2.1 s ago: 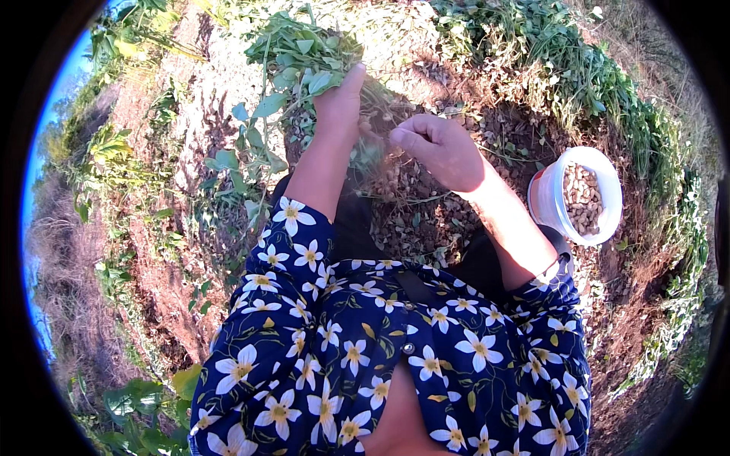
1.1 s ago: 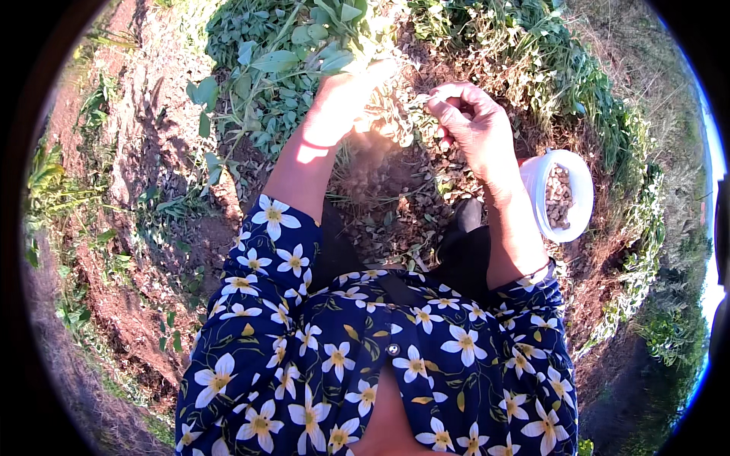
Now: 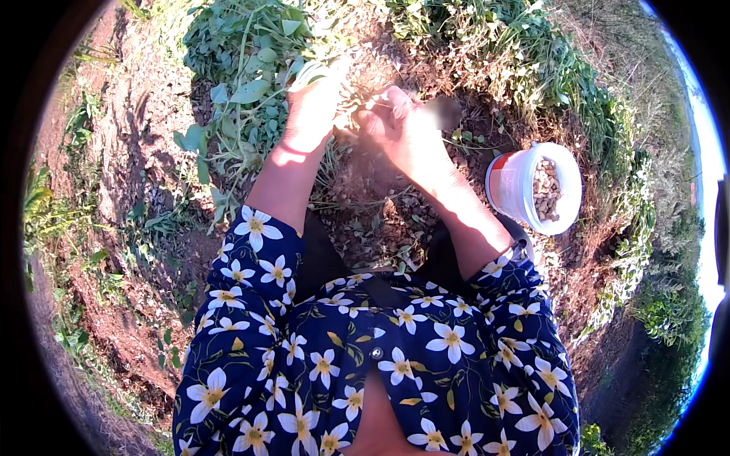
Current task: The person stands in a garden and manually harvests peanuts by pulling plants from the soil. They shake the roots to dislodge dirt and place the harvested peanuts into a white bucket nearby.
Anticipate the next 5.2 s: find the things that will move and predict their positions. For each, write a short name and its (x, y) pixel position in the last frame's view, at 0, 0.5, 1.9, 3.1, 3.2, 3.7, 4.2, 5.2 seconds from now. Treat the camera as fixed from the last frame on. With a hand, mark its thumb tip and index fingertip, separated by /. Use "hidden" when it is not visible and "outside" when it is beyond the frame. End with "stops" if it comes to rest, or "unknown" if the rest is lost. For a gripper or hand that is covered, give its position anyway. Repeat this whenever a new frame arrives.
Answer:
leafy peanut plant with roots and pods: (308, 66) (290, 62) (297, 68) (305, 59) (304, 58) (301, 51) (393, 61) (338, 59)
left hand: (337, 59)/(340, 63) (323, 53)/(318, 55) (339, 93)/(336, 53) (354, 72)/(350, 64) (345, 70)/(342, 61) (320, 50)/(335, 40) (380, 79)/(398, 70) (359, 64)/(361, 41)
right hand: (364, 119)/(376, 107) (377, 139)/(362, 138) (375, 134)/(385, 115) (350, 153)/(340, 172) (339, 182)/(328, 195) (555, 128)/(561, 120) (404, 99)/(418, 76) (389, 105)/(395, 99)

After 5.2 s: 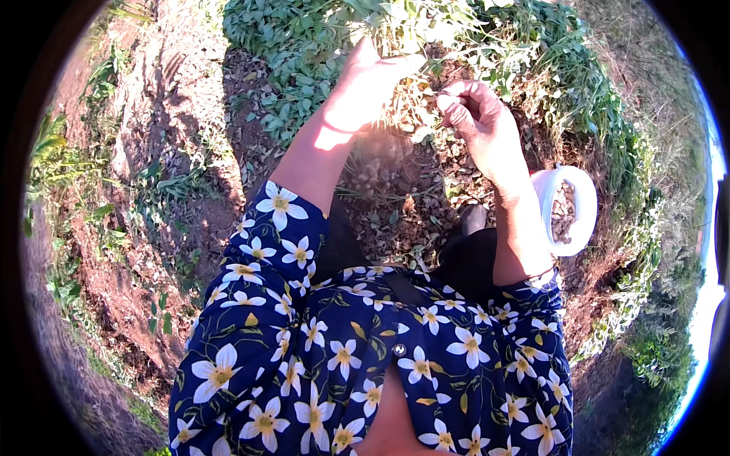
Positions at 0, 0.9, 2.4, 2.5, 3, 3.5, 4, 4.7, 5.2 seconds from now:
leafy peanut plant with roots and pods: (397, 48) (381, 40) (357, 36) (359, 37) (358, 32) (358, 31) (364, 30) (355, 25) (357, 34)
handful of peanut pods: hidden hidden (428, 107) (426, 109) (423, 108) (409, 108) hidden hidden hidden
left hand: (418, 57)/(422, 36) (386, 58)/(397, 53) (370, 34)/(372, 33) (376, 33)/(376, 28) (384, 37)/(378, 24) (376, 42)/(372, 30) (376, 46)/(372, 38) (393, 30)/(357, 28) (370, 28)/(364, 32)
right hand: (441, 102)/(447, 98) (414, 103)/(413, 92) (403, 108)/(408, 95) (398, 114)/(410, 96) (392, 119)/(404, 95) (382, 122)/(395, 96) (418, 91)/(418, 88) (389, 132)/(390, 119) (579, 180)/(590, 175)

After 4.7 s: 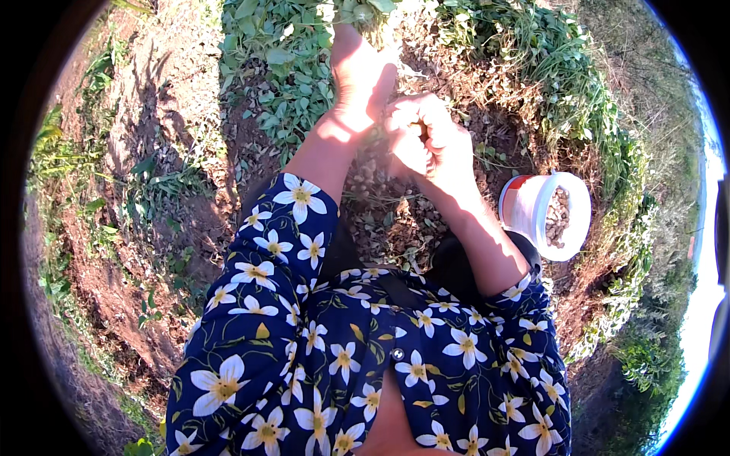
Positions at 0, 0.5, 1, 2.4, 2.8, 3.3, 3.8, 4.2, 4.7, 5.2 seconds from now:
leafy peanut plant with roots and pods: (359, 25) (361, 34) (369, 39) (370, 28) (324, 21) (423, 50) (487, 95) (429, 76) (423, 47) (421, 50)
left hand: (397, 32)/(361, 28) (374, 29)/(367, 32) (393, 70)/(387, 36) (398, 31)/(374, 21) (340, 11)/(326, 7) (382, 73)/(422, 55) (469, 145)/(463, 95) (428, 83)/(435, 80) (421, 47)/(441, 57) (412, 65)/(421, 56)
right hand: (392, 136)/(394, 124) (575, 187)/(585, 181) (411, 131)/(433, 107) (426, 112)/(403, 134) (578, 128)/(562, 125) (529, 111)/(517, 93) (497, 74)/(496, 66) (480, 67)/(476, 53) (431, 110)/(442, 86) (503, 81)/(483, 80)

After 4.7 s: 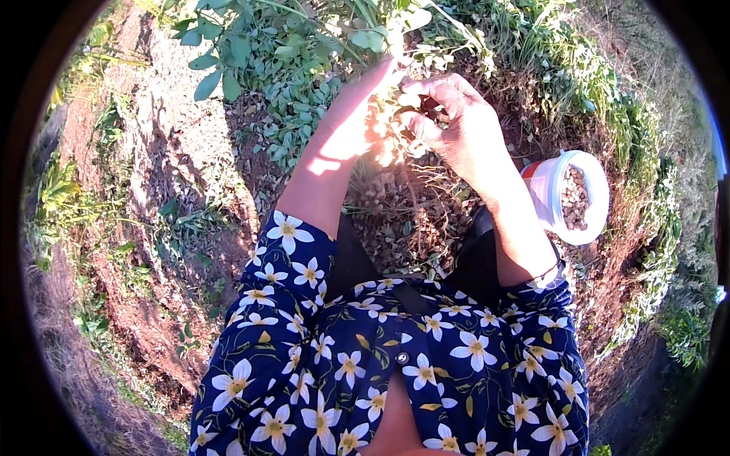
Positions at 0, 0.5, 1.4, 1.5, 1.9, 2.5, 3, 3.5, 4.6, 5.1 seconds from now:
leafy peanut plant with roots and pods: (388, 59) (394, 61) (363, 58) (355, 60) (350, 63) (340, 63) (360, 64) (336, 63) (353, 64) (312, 67)
left hand: (383, 60)/(410, 64) (387, 77)/(398, 66) (360, 54)/(373, 61) (350, 41)/(370, 48) (355, 55)/(370, 59) (339, 50)/(348, 61) (368, 53)/(373, 73) (344, 43)/(354, 58) (357, 46)/(365, 60) (303, 36)/(321, 47)
right hand: (408, 117)/(413, 92) (463, 72)/(445, 76) (510, 62)/(500, 60) (525, 67)/(510, 59) (402, 114)/(395, 112) (462, 82)/(447, 87) (404, 125)/(415, 115) (409, 117)/(404, 110) (392, 134)/(405, 118) (594, 168)/(608, 162)

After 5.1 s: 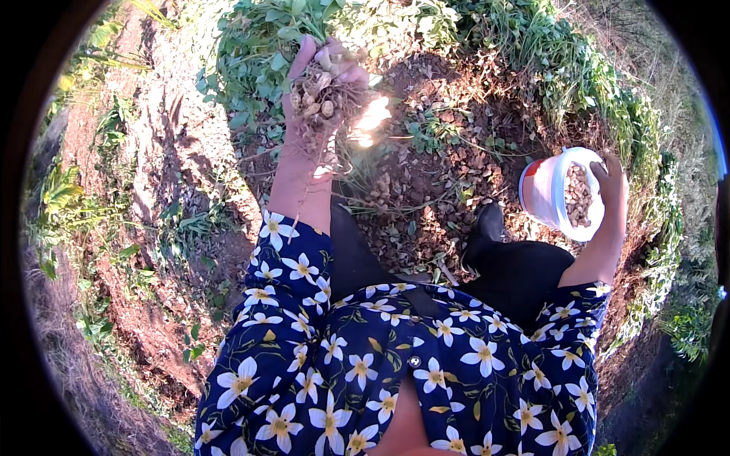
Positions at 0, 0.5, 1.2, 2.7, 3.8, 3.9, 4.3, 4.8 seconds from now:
leafy peanut plant with roots and pods: (314, 68) (355, 66) (359, 66) (312, 69) (338, 64) (313, 68) (326, 69) (300, 72)
left hand: (305, 38)/(322, 49) (362, 44)/(384, 53) (368, 49)/(377, 56) (299, 45)/(309, 59) (329, 44)/(349, 60) (299, 51)/(312, 59) (312, 42)/(324, 62) (277, 55)/(291, 60)
right hand: (594, 162)/(607, 156) (411, 136)/(417, 112) (404, 119)/(408, 102) (507, 78)/(494, 74) (384, 168)/(383, 181) (375, 186)/(369, 204) (376, 134)/(366, 118) (353, 218)/(359, 222)

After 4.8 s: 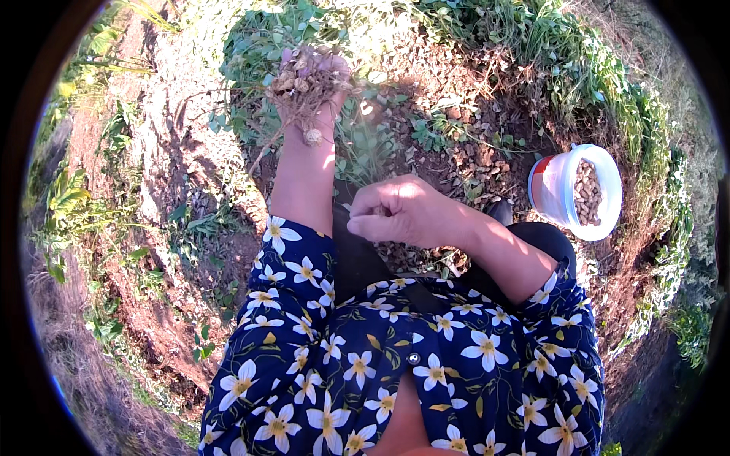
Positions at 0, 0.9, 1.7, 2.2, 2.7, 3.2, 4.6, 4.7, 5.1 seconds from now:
leafy peanut plant with roots and pods: (303, 71) (376, 67) (406, 78) (393, 67) (360, 62) (381, 61) (344, 54) (348, 50) (371, 58)
left hand: (280, 54)/(294, 59) (365, 49)/(386, 62) (409, 69)/(423, 88) (400, 76)/(417, 85) (385, 66)/(396, 72) (408, 68)/(407, 61) (375, 60)/(370, 65) (381, 51)/(368, 65) (399, 59)/(401, 52)
right hand: (359, 221)/(365, 225) (439, 86)/(438, 86) (487, 114)/(483, 81) (453, 101)/(451, 91) (489, 125)/(468, 111) (423, 114)/(429, 110) (429, 142)/(410, 160) (466, 102)/(443, 124) (401, 128)/(408, 108)

